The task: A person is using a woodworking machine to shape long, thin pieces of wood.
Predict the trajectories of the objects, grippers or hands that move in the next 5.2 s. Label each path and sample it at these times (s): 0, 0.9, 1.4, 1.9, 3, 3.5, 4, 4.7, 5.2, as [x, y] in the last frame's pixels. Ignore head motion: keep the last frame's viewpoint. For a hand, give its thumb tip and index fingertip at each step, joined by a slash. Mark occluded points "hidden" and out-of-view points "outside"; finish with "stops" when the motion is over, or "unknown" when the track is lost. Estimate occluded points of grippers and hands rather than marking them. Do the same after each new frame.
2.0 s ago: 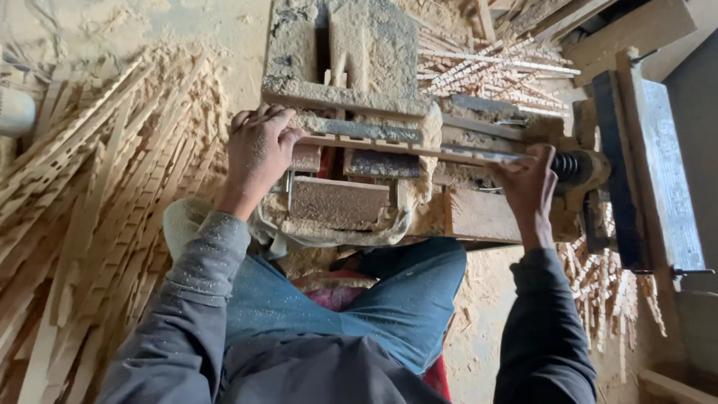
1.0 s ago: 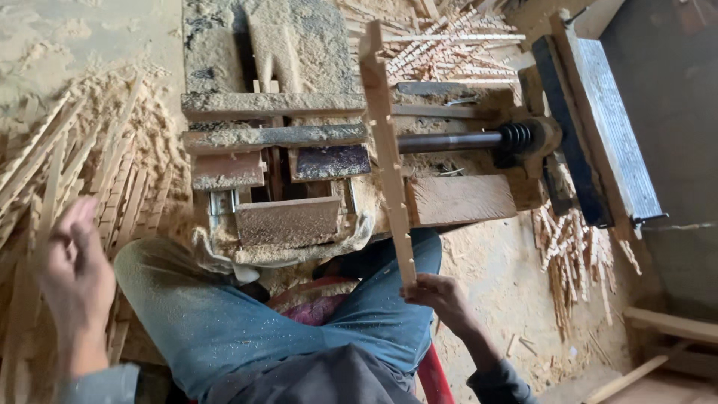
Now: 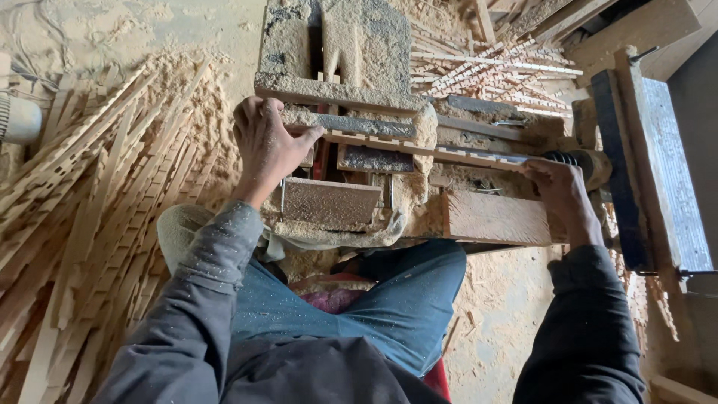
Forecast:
notched wooden strip: [409, 149] [416, 161] [474, 164] hidden hidden hidden hidden hidden hidden
notched wooden strip: hidden hidden hidden hidden hidden hidden hidden [221, 338] [201, 321]
notched wooden strip: hidden hidden hidden hidden hidden hidden [28, 202] [338, 325] [307, 342]
sawdust-covered sliding saw table with fence: [341, 95] [338, 106] [333, 112] stops
left hand: [319, 132]/[280, 117] [320, 139]/[281, 127] [193, 160]/[170, 145] [131, 233]/[109, 224] [76, 280]/[39, 266] [66, 299]/[38, 297] [12, 289]/[21, 287] [197, 360]/[200, 357] [207, 334]/[221, 325]
right hand: [527, 172]/[524, 162] [530, 181]/[525, 168] [439, 292]/[429, 291] [553, 108]/[548, 113] [465, 244]/[457, 248] [453, 246]/[450, 250] [479, 255]/[477, 256] [542, 295]/[537, 290] [531, 280]/[531, 278]

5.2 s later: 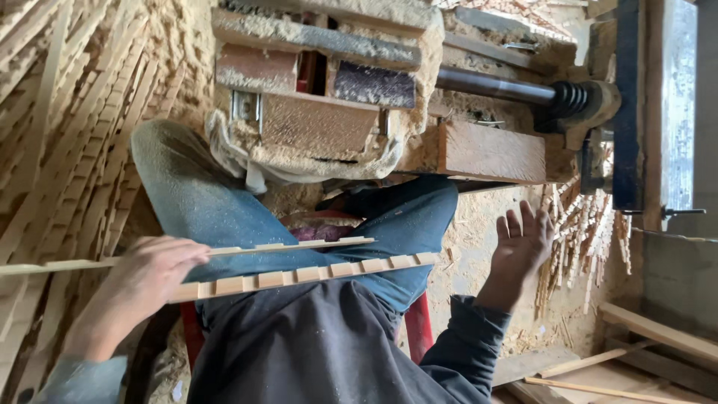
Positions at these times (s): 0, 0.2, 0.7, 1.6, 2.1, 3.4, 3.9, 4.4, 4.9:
notched wooden strip: [185, 254] [180, 216] [92, 14] [118, 24] outside [136, 4] outside [254, 15] [296, 31]
notched wooden strip: [305, 275] [318, 246] stops
sawdust-covered sliding saw table with fence: [328, 13] [328, 13] [328, 13] [328, 13] outside outside outside outside outside
left hand: [192, 267]/[207, 257] [143, 216]/[160, 211] [34, 12]/[67, 5] [226, 35]/outside outside [276, 33]/outside [277, 7]/outside [257, 19]/outside [273, 30]/outside
right hand: [542, 213]/[540, 211] [550, 161]/[546, 164] [386, 21]/[381, 12] [344, 59]/[350, 51] [350, 7]/[355, 6] [351, 59]/[384, 45] [397, 33]/[426, 24] [424, 50]/[472, 34] [433, 56]/[485, 35]

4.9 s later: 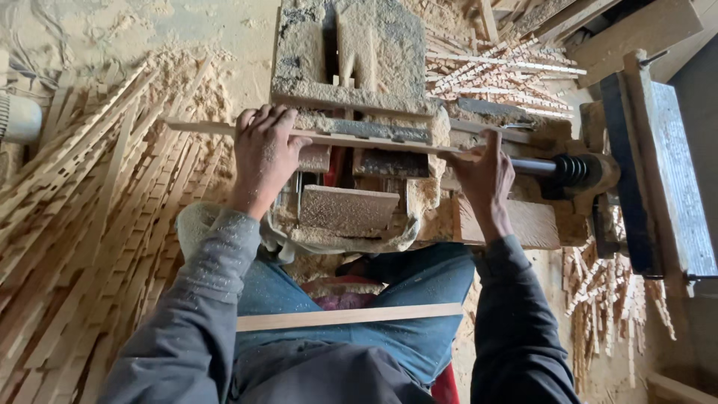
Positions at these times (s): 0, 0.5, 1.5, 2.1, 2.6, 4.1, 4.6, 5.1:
notched wooden strip: [325, 139] [368, 145] [417, 156] [422, 167] [296, 133] [194, 128] [228, 107] [271, 116]
sawdust-covered sliding saw table with fence: [353, 99] [354, 101] [362, 104] [364, 113] [364, 113] [357, 102] [352, 79] [353, 85]
left hand: [308, 139]/[294, 117] [303, 140]/[294, 118] [306, 139]/[297, 120] [304, 137]/[296, 118] [287, 131]/[255, 66] [299, 142]/[299, 125] [304, 116]/[301, 101] [304, 117]/[301, 110]
right hand: [438, 153]/[480, 134] [472, 156]/[519, 132] [534, 177]/[583, 163] [538, 194]/[551, 192] [351, 268]/[344, 267] [357, 153]/[370, 144] [381, 125]/[407, 123] [415, 133]/[436, 133]

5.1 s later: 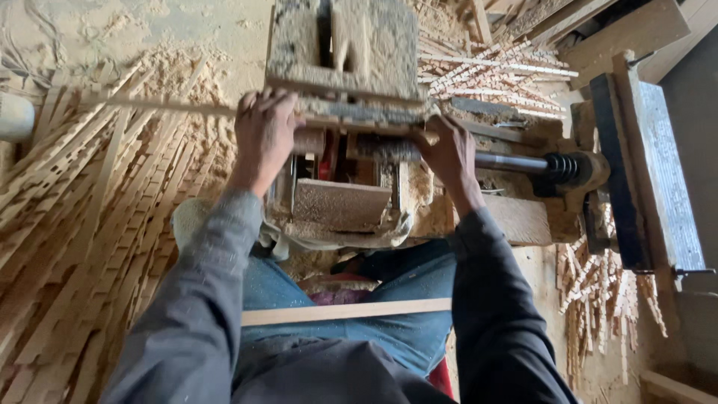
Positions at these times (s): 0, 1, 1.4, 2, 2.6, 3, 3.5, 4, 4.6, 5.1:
notched wooden strip: [264, 114] [346, 136] [387, 146] [415, 148] [432, 150] [430, 124] [501, 144] hidden hidden hidden
notched wooden strip: [337, 311] [337, 311] [337, 311] [337, 311] [337, 311] [337, 311] [337, 311] [337, 311] [323, 304] [222, 186]
sawdust-covered sliding saw table with fence: [344, 83] [348, 93] [350, 100] [352, 97] [351, 95] [351, 74] [353, 99] stops
left hand: [296, 116]/[294, 108] [303, 131]/[294, 119] [305, 134]/[295, 119] [309, 132]/[298, 116] [322, 130]/[300, 117] [320, 99]/[302, 90] [230, 131]/[214, 111] [203, 195]/[180, 168] [326, 270]/[322, 237] [238, 182]/[265, 182]
right hand: [407, 131]/[426, 132] [462, 143]/[505, 129] [492, 160]/[533, 147] [520, 163]/[564, 153] [550, 172]/[564, 174] [546, 146]/[560, 147] [507, 277]/[505, 271] [521, 184]/[522, 177] [413, 304]/[414, 291] [384, 195]/[411, 147]

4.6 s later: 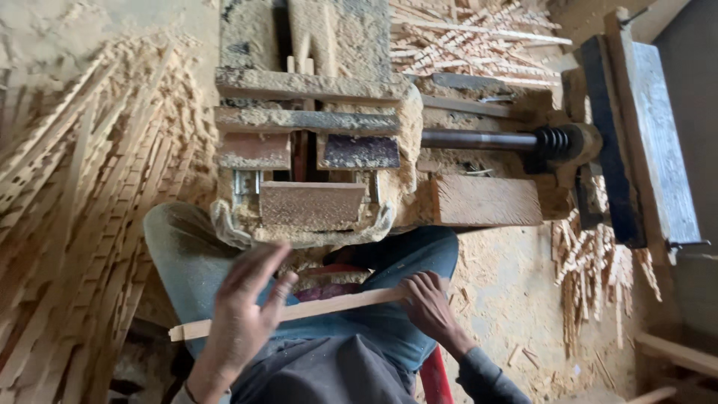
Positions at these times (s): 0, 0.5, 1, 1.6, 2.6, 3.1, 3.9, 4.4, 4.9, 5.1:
notched wooden strip: [301, 311] [166, 201] [133, 142] [140, 122] [153, 100] [203, 115] [267, 126] [316, 127] [352, 126] [369, 128]
sawdust-covered sliding saw table with fence: [311, 88] [311, 88] [311, 88] [307, 81] [307, 59] [307, 72] [308, 77] [308, 74] [311, 71] [313, 80]
left hand: [294, 281]/[286, 246] [183, 194]/[215, 191] [137, 150]/[158, 133] [250, 130]/[244, 103] [259, 106]/[246, 81] [258, 115]/[247, 99] [260, 129]/[244, 98] [257, 122]/[246, 108] [254, 111]/[247, 97] [259, 122]/[247, 103]
right hand: [399, 299]/[400, 285] [348, 199]/[372, 143] [329, 145]/[329, 127] [329, 130]/[329, 135] [344, 110]/[365, 106] [369, 126]/[396, 122] [386, 138]/[424, 110] [417, 141]/[467, 109] [457, 138]/[501, 105] [485, 133]/[536, 104]

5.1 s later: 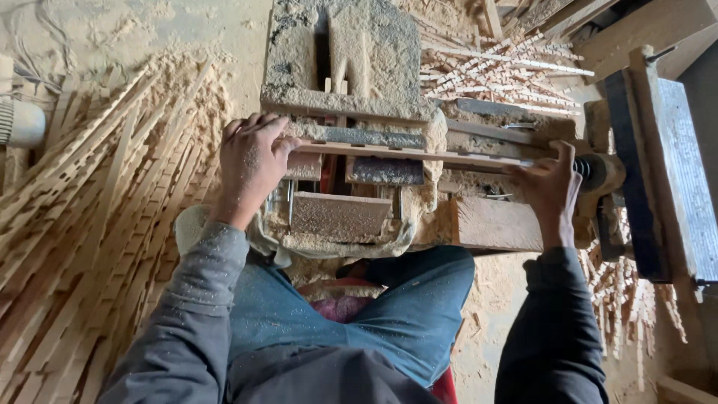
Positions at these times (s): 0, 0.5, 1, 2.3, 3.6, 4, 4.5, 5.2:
notched wooden strip: [398, 154] [415, 157] [417, 138] [187, 147] [208, 143] [211, 123] [255, 111] [295, 140]
sawdust-covered sliding saw table with fence: [346, 105] [342, 105] [341, 83] [350, 114] [342, 111] [342, 96] [341, 77] [342, 99]
left hand: [295, 141]/[285, 124] [312, 143]/[283, 118] [310, 112]/[288, 117] [199, 150]/[207, 146] [291, 153]/[284, 127] [292, 133]/[284, 125] [295, 118]/[287, 98] [296, 144]/[283, 123]
right hand: [506, 162]/[558, 138] [533, 181]/[578, 159] [530, 160]/[564, 146] [370, 161]/[371, 153] [380, 157]/[394, 157] [369, 145]/[393, 143] [400, 132]/[426, 121] [408, 160]/[443, 134]

